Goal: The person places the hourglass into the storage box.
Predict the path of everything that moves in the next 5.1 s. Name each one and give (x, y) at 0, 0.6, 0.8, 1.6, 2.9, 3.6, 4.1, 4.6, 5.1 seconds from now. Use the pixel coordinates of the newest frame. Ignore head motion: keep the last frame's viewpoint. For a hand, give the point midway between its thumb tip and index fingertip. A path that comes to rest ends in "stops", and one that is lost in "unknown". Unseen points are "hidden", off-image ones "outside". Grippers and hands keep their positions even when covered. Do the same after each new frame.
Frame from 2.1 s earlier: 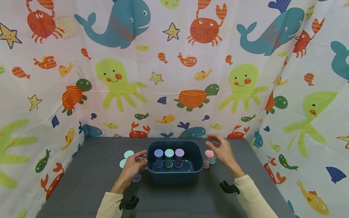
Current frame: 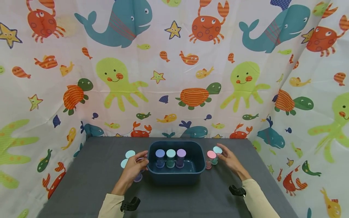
teal hourglass: (216, 155) (217, 155) (218, 154) (222, 147) (224, 144) (220, 136) (211, 132) (199, 135) (187, 142)
right hand: (217, 148) (218, 149) (220, 148) (223, 141) (224, 138) (221, 128) (212, 126) (200, 129) (189, 135)

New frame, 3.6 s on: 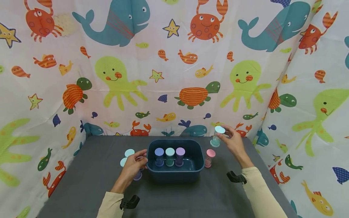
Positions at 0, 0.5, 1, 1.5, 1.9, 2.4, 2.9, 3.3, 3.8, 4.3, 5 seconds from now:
teal hourglass: (218, 136) (208, 133) (196, 136) (184, 142) (173, 148) (166, 155) (160, 158) (160, 163) (158, 165) (157, 168) (158, 168)
right hand: (220, 129) (210, 126) (198, 129) (187, 135) (176, 141) (167, 148) (161, 152) (159, 158) (158, 162) (158, 166) (165, 158)

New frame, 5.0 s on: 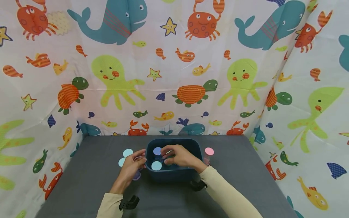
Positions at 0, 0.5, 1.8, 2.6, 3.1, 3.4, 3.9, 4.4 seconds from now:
pink hourglass: (208, 156) (208, 156) (208, 157) (210, 155) (211, 147) (208, 143) (199, 143) (188, 148)
right hand: (165, 156) (195, 138) (210, 151) (211, 149) (213, 141) (210, 138) (202, 138) (190, 142)

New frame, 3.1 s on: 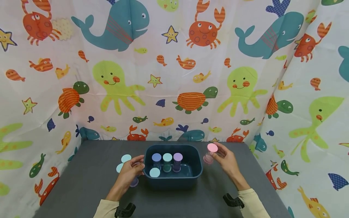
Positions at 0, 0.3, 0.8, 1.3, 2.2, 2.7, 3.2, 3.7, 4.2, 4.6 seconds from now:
pink hourglass: (210, 154) (208, 150) (199, 150) (187, 155) (173, 163) (169, 167) (167, 170) (167, 172) stops
right hand: (213, 147) (210, 144) (201, 144) (189, 148) (175, 158) (170, 163) (168, 168) (168, 171) (168, 170) (175, 158)

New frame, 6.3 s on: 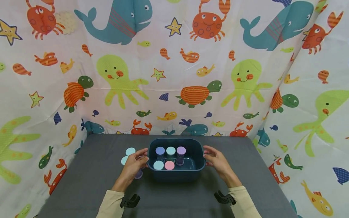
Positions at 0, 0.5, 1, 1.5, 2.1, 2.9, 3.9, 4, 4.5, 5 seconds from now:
teal hourglass: (125, 162) (125, 162) (125, 162) (125, 162) (125, 162) (128, 167) (116, 166) (115, 164) (122, 156) (138, 151)
left hand: (150, 153) (150, 153) (145, 151) (128, 153) (128, 158) (130, 159) (117, 158) (116, 156) (124, 148) (139, 144)

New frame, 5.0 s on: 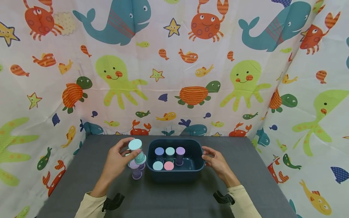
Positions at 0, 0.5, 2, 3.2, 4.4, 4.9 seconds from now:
teal hourglass: (138, 151) (154, 148) (185, 158) (192, 165) stops
left hand: (139, 144) (156, 141) (190, 154) (194, 165) (189, 159) (175, 153)

